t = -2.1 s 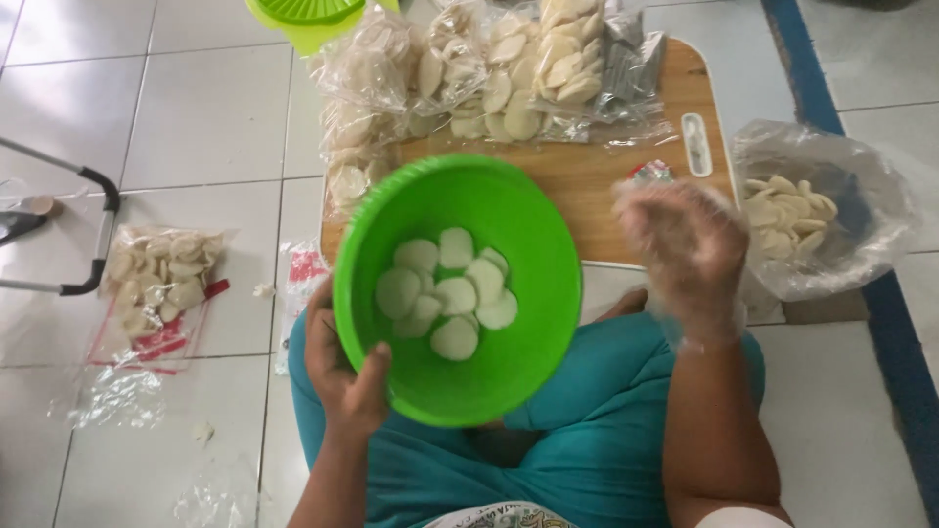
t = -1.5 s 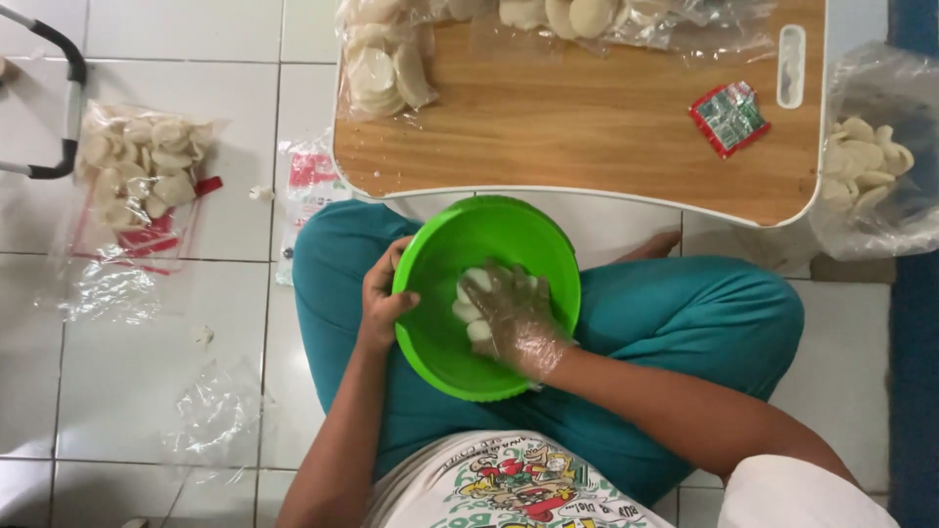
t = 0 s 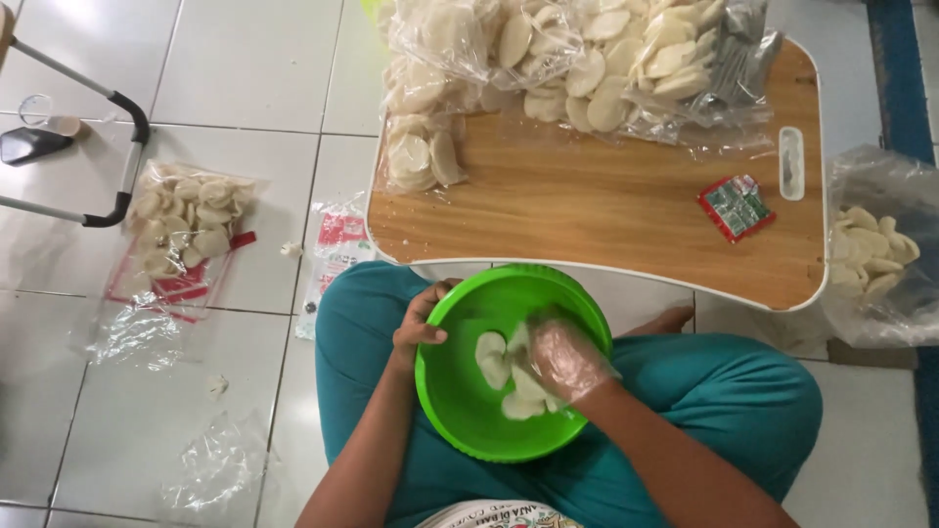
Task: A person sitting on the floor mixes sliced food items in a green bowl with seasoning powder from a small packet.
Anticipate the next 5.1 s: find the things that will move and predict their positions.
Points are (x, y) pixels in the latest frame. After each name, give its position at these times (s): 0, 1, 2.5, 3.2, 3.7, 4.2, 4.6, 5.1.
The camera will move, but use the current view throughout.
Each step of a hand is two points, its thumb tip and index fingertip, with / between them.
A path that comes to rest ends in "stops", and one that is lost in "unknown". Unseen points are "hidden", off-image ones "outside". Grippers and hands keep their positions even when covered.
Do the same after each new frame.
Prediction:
bunch of loose white food slices: (516, 374) (482, 375) (468, 359) (493, 368) (486, 327) (490, 342) (518, 327) (501, 356)
left hand: (445, 346)/(447, 311) (440, 327)/(446, 308) (441, 332)/(445, 308) (439, 328)/(448, 305) (445, 330)/(449, 302) (440, 324)/(445, 297) (437, 328)/(442, 301) (433, 328)/(440, 302)
right hand: (517, 337)/(531, 326) (530, 395)/(503, 398) (482, 376)/(486, 374) (484, 385)/(509, 332) (463, 350)/(462, 320) (435, 394)/(445, 315) (485, 330)/(487, 330) (482, 395)/(466, 330)

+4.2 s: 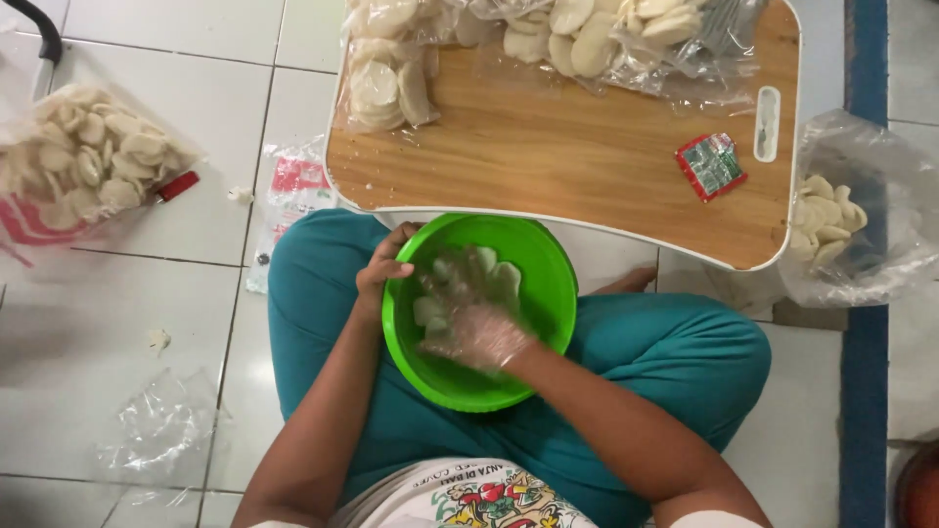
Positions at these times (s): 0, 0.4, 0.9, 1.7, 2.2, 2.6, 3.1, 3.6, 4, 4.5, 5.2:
bunch of loose white food slices: (462, 293) (491, 280) (472, 309) (467, 318) (472, 323) (463, 324) (488, 314) (452, 322) (460, 312) (457, 311) (450, 318)
right hand: (403, 346)/(415, 265) (457, 282)/(459, 282) (451, 350)/(436, 282) (475, 349)/(450, 278) (473, 294)/(490, 294) (464, 358)/(450, 278) (473, 285)/(485, 269) (448, 356)/(438, 261) (461, 305)/(466, 275) (467, 365)/(463, 286) (436, 349)/(430, 297)

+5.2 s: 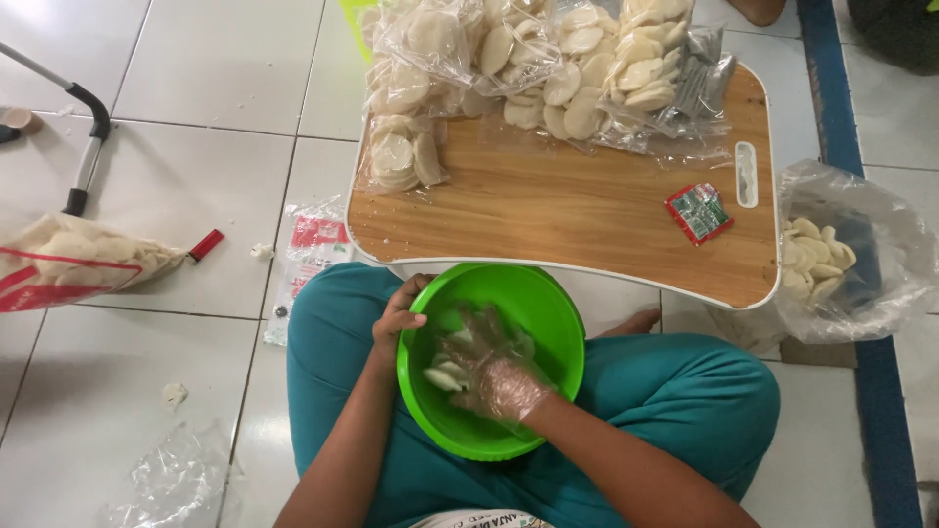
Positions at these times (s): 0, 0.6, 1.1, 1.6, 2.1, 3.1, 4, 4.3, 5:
bunch of loose white food slices: (461, 365) (488, 376) (474, 375) (478, 368) (467, 366) (474, 377) (485, 367) (479, 363) (469, 359)
right hand: (448, 396)/(442, 345) (491, 352)/(477, 320) (507, 363)/(472, 329) (501, 322)/(486, 285) (454, 371)/(452, 338) (487, 390)/(486, 337) (487, 336)/(508, 304) (487, 395)/(504, 338) (476, 328)/(482, 310)

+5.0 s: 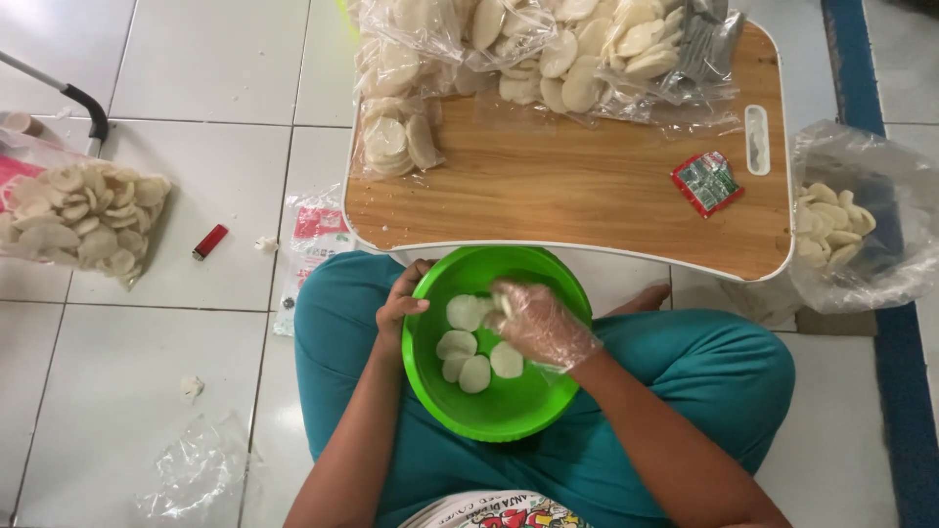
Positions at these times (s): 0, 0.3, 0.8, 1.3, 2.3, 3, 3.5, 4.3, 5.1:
green plastic bowl: (497, 343) (497, 342) (497, 343) (496, 343) (497, 344) (490, 334) (496, 342) (508, 390) (575, 177)
small red and green seasoning packet: (707, 182) (707, 182) (707, 182) (707, 182) (707, 182) (707, 182) (707, 182) (707, 182) (796, 132)
bunch of loose white food slices: (475, 345) (479, 325) (504, 321) (477, 351) (472, 353) (468, 350) (482, 355) (589, 419) (685, 187)
left hand: (429, 310)/(430, 281) (432, 308)/(433, 279) (428, 309)/(431, 281) (432, 309)/(433, 279) (431, 310)/(432, 285) (433, 311)/(436, 277) (430, 310)/(436, 280) (415, 376)/(420, 310) (506, 200)/(444, 166)
right hand: (481, 314)/(487, 296) (450, 373)/(438, 315) (480, 332)/(493, 327) (479, 329)/(484, 326) (504, 337)/(502, 316) (484, 375)/(481, 353) (493, 323)/(498, 303) (685, 215)/(689, 186) (798, 127)/(823, 123)

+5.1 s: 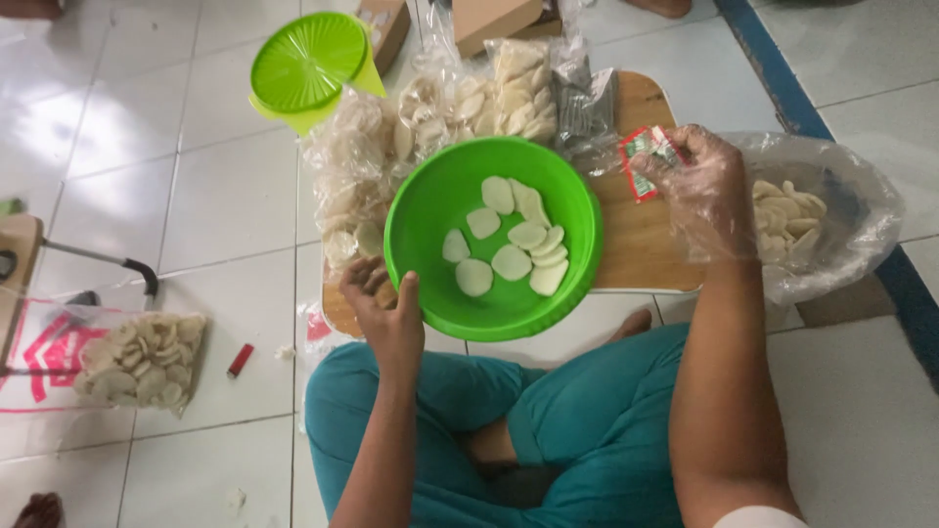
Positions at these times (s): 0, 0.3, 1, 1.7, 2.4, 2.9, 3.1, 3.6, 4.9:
small red and green seasoning packet: (647, 160) (508, 256) (485, 255) (468, 267) (458, 223) (479, 217) (474, 219) (478, 217) (471, 179)
left hand: (415, 275)/(363, 261) (497, 288)/(463, 226) (484, 269)/(472, 282) (476, 291)/(464, 276) (448, 244)/(446, 239) (473, 235)/(465, 234) (473, 228)/(471, 232) (473, 225)/(464, 228) (454, 167)/(451, 188)
right hand: (636, 159)/(656, 150) (492, 271)/(507, 240) (495, 272)/(511, 271) (477, 287)/(493, 282) (478, 226)/(511, 230) (495, 218)/(530, 244) (501, 209)/(528, 228) (480, 237)/(530, 251) (472, 207)/(484, 201)

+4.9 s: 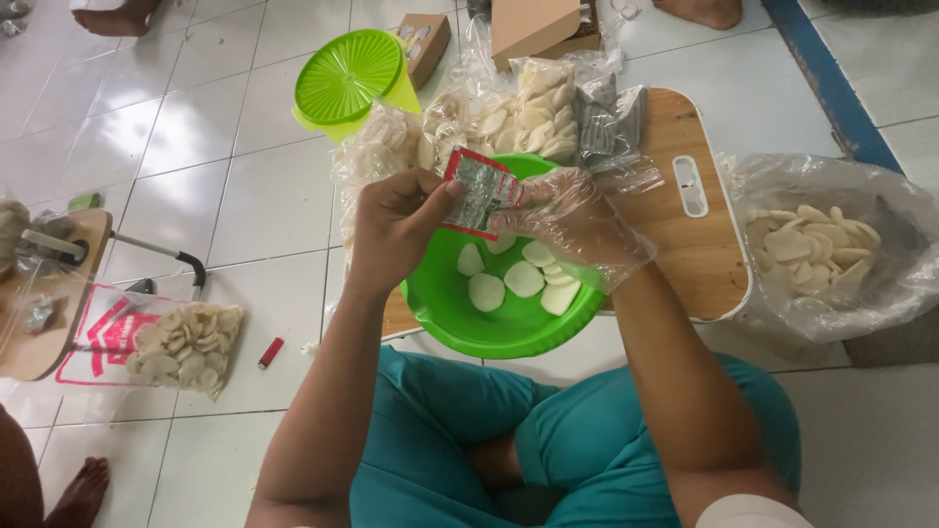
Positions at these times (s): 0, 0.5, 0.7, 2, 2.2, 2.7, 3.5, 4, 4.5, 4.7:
small red and green seasoning packet: (478, 194) (488, 184) (489, 185) (500, 192) (508, 208) (508, 216) (503, 223) (493, 220) (503, 227) (500, 228)
left hand: (458, 183)/(455, 203) (460, 197)/(462, 199) (459, 200)/(459, 198) (471, 199)/(468, 202) (473, 201)/(472, 202) (482, 215)/(484, 213) (481, 232)/(483, 232) (471, 208)/(474, 212) (481, 227)/(484, 230) (480, 230)/(483, 232)
right hand: (473, 222)/(489, 216) (480, 217)/(490, 211) (477, 216)/(487, 213) (493, 197)/(512, 186) (496, 223)/(519, 223) (511, 214)/(522, 206) (497, 218)/(525, 227) (476, 254)/(499, 258) (506, 219)/(517, 211) (504, 219)/(516, 218)

